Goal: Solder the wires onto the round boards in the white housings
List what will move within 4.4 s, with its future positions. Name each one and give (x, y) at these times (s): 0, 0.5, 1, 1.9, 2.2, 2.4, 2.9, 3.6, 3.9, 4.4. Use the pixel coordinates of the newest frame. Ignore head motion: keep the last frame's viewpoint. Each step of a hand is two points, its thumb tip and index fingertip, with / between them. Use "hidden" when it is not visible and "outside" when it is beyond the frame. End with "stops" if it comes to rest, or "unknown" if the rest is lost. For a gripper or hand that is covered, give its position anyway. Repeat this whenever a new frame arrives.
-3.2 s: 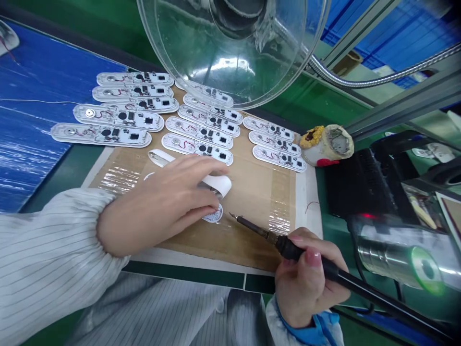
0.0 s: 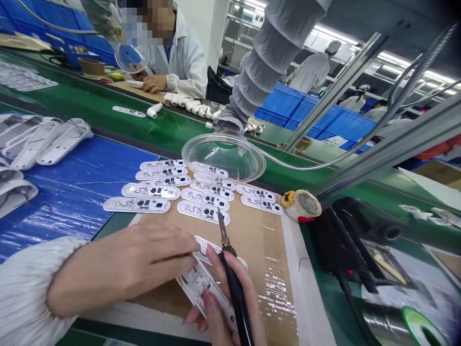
black soldering iron: (234, 284) (243, 287) (251, 290) (301, 314) (297, 311) (295, 311) (296, 311) (294, 310) (294, 310) (286, 295)
white plastic housing: (209, 296) (164, 278) (201, 251) (200, 239) stops
white oval circuit board: (216, 253) (216, 253) (197, 270) (207, 260) (207, 260) (206, 261) (205, 261) (207, 261) stops

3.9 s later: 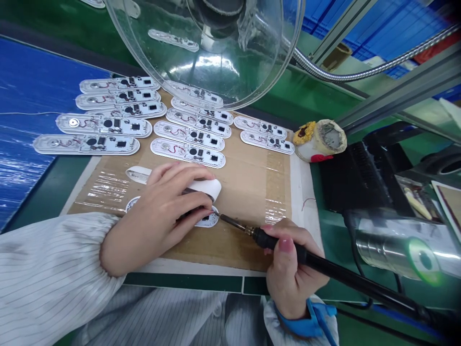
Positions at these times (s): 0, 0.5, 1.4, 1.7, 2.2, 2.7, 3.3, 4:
black soldering iron: (303, 256) (295, 240) (235, 245) (305, 243) (302, 258) (298, 261) (305, 264) (299, 261)
white plastic housing: (184, 185) (184, 182) (170, 183) (177, 183) stops
white oval circuit board: (182, 213) (183, 211) (173, 211) (173, 212) (175, 215) stops
left hand: (207, 203)/(210, 211) (200, 202)/(209, 206) (192, 218)/(202, 222) (194, 211)/(195, 219) (197, 209)/(197, 217) (196, 211)/(195, 218) (195, 214)/(199, 222) (198, 213)/(199, 223)
right hand: (277, 233)/(262, 234) (263, 229)/(274, 206) (200, 228)/(222, 189) (273, 228)/(280, 207) (270, 235)/(260, 237) (264, 239)/(257, 240) (282, 242)/(269, 246) (267, 238)/(257, 242)

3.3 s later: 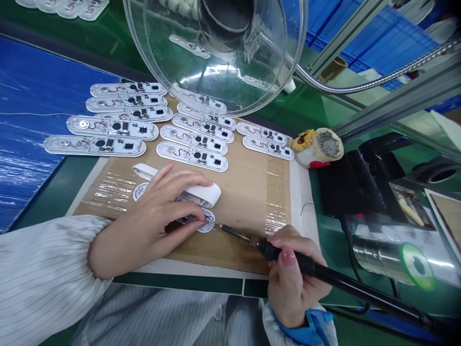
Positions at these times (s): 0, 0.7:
right hand: (283, 244)/(270, 248) (268, 240)/(258, 244)

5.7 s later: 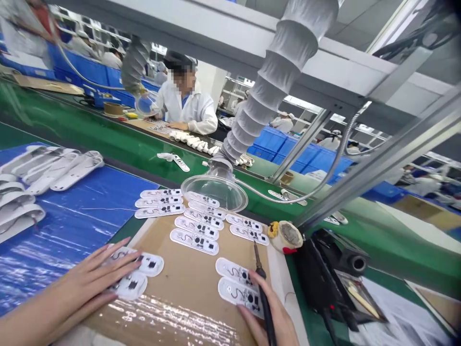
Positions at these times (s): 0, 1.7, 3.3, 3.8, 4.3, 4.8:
black soldering iron: (265, 303) (251, 303) hidden hidden (232, 314) (210, 326)
white plastic housing: hidden hidden (44, 263) (184, 287) (207, 336) (175, 327)
white oval circuit board: (159, 210) (151, 323) hidden hidden (192, 299) (192, 299)
white oval circuit board: (161, 193) (163, 272) (204, 256) stops
white oval circuit board: (158, 202) (154, 295) hidden (209, 274) stops
white oval circuit board: (133, 260) (230, 290) hidden hidden (261, 308) (261, 308)
white oval circuit board: (117, 282) (241, 275) hidden (258, 283) stops
white oval circuit board: (240, 274) (247, 247) stops
white oval circuit board: (243, 297) (250, 262) stops
left hand: (120, 294)/(143, 268) (136, 317)/(163, 282) (86, 215)/(98, 223) (178, 258)/(185, 277) (193, 299)/(189, 309) (165, 269)/(169, 273)
right hand: (248, 295)/(251, 272) (237, 295)/(239, 271) unknown

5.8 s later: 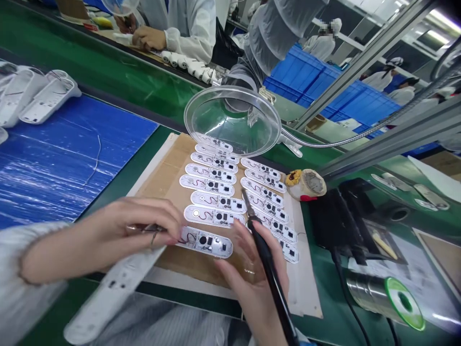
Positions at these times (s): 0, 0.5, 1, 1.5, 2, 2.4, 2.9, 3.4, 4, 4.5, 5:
black soldering iron: (267, 259) (246, 266) (246, 264) (233, 252) (288, 277) (285, 278) (278, 276) (278, 278) (277, 278) (288, 276) (229, 265)
white plastic housing: (115, 288) (176, 223) (172, 219) (171, 215) (179, 212) (180, 213) (179, 213) (178, 213) (177, 213) (178, 213) (173, 211)
white oval circuit board: (202, 241) (190, 244) (186, 244) (187, 243) (185, 240) stops
left hand: (173, 230)/(180, 244) (196, 224)/(200, 232) (190, 216)/(197, 223) (197, 236)/(200, 242) (198, 233)/(201, 241) (201, 234)/(201, 242) (203, 233)/(200, 241) (202, 233)/(201, 241) (199, 236)/(203, 240) (197, 235)/(204, 239) (198, 243)/(205, 255)
right hand: (220, 255)/(247, 221) (210, 258)/(229, 221) (208, 258)/(228, 219) (203, 257)/(223, 222) (265, 256)/(263, 240) (266, 260)/(257, 258) (256, 257)/(250, 257) (257, 260)/(250, 261) (254, 260)/(248, 260) (274, 266)/(271, 252) (200, 257)/(218, 221)

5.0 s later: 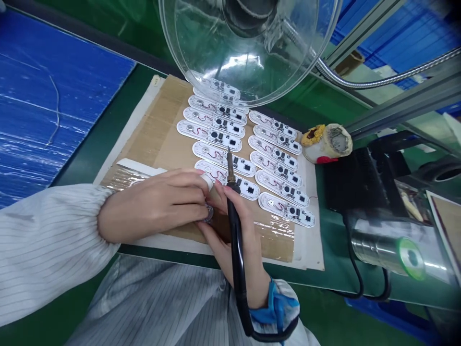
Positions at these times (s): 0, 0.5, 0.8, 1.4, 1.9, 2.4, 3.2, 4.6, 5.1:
black soldering iron: (236, 231) (290, 240) (302, 251) (294, 257) (291, 247) (285, 260) (292, 257) (259, 204) hidden
white plastic housing: (166, 175) (170, 176) (170, 177) (170, 178) (173, 177) (173, 176) (173, 176) (115, 165) hidden
white oval circuit board: (180, 208) (178, 204) (178, 205) (177, 207) (175, 205) (175, 204) (176, 203) (95, 92) hidden
left hand: (199, 210)/(208, 221) (192, 209)/(196, 216) (194, 209)/(195, 218) (193, 211)/(193, 217) (194, 207)/(195, 214) (194, 206)/(196, 214) (192, 214)/(197, 216) (67, 54)/(66, 61) unknown
right hand: (203, 223)/(222, 185) (256, 218)/(263, 197) (293, 234)/(270, 230) (279, 238)/(262, 238) (276, 228)/(258, 230) (269, 241)/(252, 238) (279, 239)/(260, 238) (243, 195)/(247, 178) unknown

